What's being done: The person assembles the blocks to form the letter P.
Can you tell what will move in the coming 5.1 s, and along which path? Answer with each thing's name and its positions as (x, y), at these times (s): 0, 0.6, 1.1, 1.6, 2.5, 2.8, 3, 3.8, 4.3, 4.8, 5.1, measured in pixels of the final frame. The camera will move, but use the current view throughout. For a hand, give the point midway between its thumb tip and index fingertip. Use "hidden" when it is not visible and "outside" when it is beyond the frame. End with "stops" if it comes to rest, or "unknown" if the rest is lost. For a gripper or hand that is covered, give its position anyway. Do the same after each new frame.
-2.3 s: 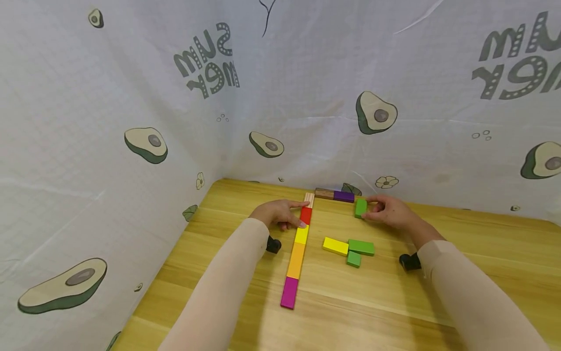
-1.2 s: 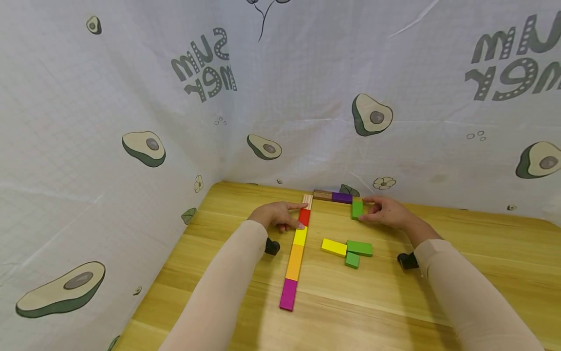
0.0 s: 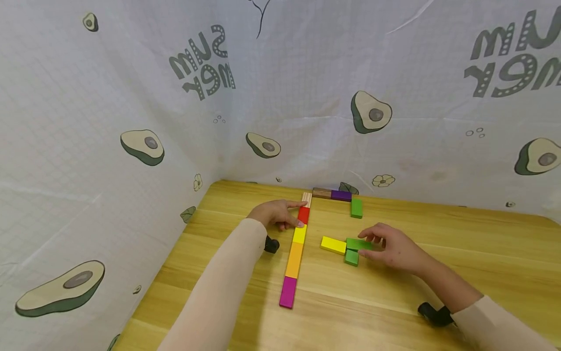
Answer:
small green square block: (352, 257) (352, 257) (351, 257) (348, 259) (337, 236) (331, 227) (326, 223) (313, 223) stops
right hand: (371, 248) (368, 266) (366, 265) (364, 265) (353, 241) (346, 232) (341, 227) (328, 227) (326, 226) (334, 227) (343, 240)

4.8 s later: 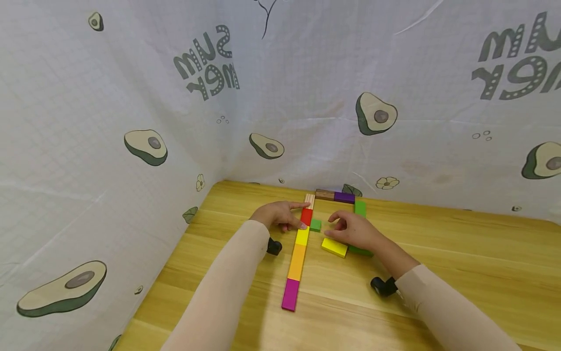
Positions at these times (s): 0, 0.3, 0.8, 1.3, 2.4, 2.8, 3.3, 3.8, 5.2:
yellow rectangular block: (334, 247) (334, 247) (335, 246) (336, 246) (333, 227) stops
green rectangular block: (360, 251) (360, 251) (360, 251) (360, 251) (360, 251) (360, 251) (360, 251) (360, 251) (377, 259)
right hand: (337, 230) (347, 242) (353, 256) (355, 254) (353, 231) (352, 231) (352, 232) (365, 236) (385, 251)

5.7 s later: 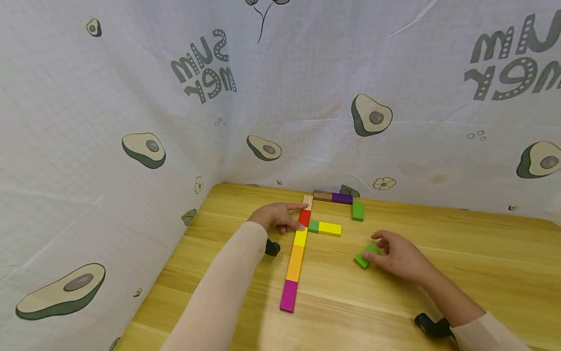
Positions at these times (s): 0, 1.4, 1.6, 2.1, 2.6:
green rectangular block: (366, 256) (356, 228) stops
right hand: (378, 249) (371, 236) stops

